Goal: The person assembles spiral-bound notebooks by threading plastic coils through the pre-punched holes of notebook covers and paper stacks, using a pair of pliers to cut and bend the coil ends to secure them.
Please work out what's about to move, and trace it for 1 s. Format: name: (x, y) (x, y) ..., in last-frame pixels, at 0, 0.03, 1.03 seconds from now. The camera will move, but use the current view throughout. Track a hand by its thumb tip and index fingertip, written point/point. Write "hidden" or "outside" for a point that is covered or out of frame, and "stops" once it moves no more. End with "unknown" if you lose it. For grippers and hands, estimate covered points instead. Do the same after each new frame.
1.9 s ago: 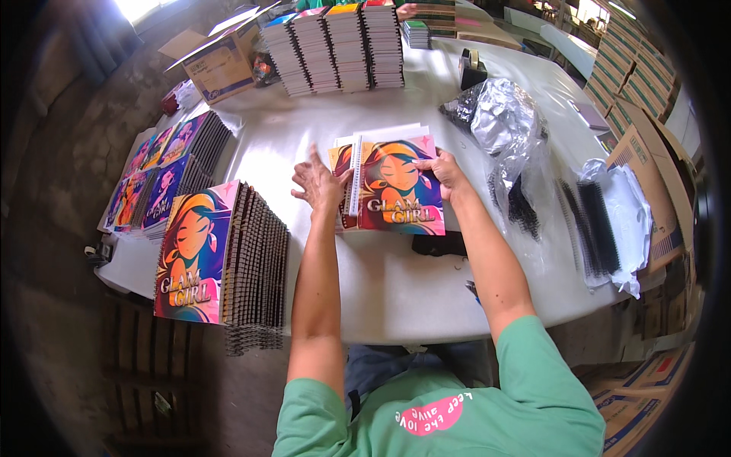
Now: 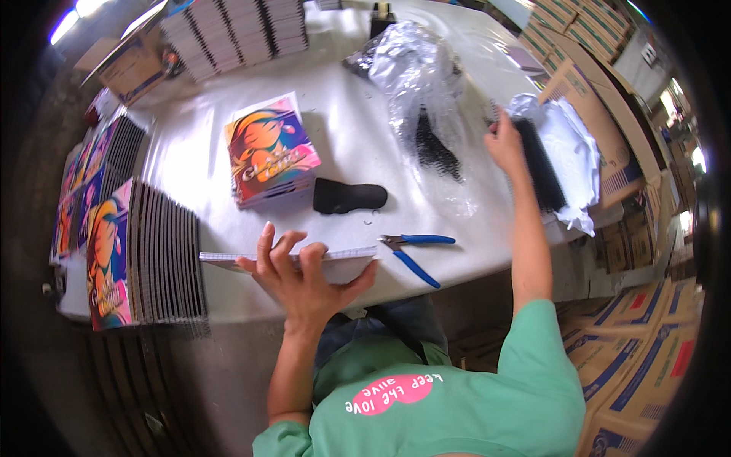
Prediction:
black plastic spiral coil: (503, 154) (500, 155) (409, 220)
left hand: (364, 255)/(322, 253) (363, 252)/(320, 254) (374, 248)/(339, 241)
right hand: (491, 134)/(497, 107) (490, 137)/(492, 106) (399, 233)/(383, 221)

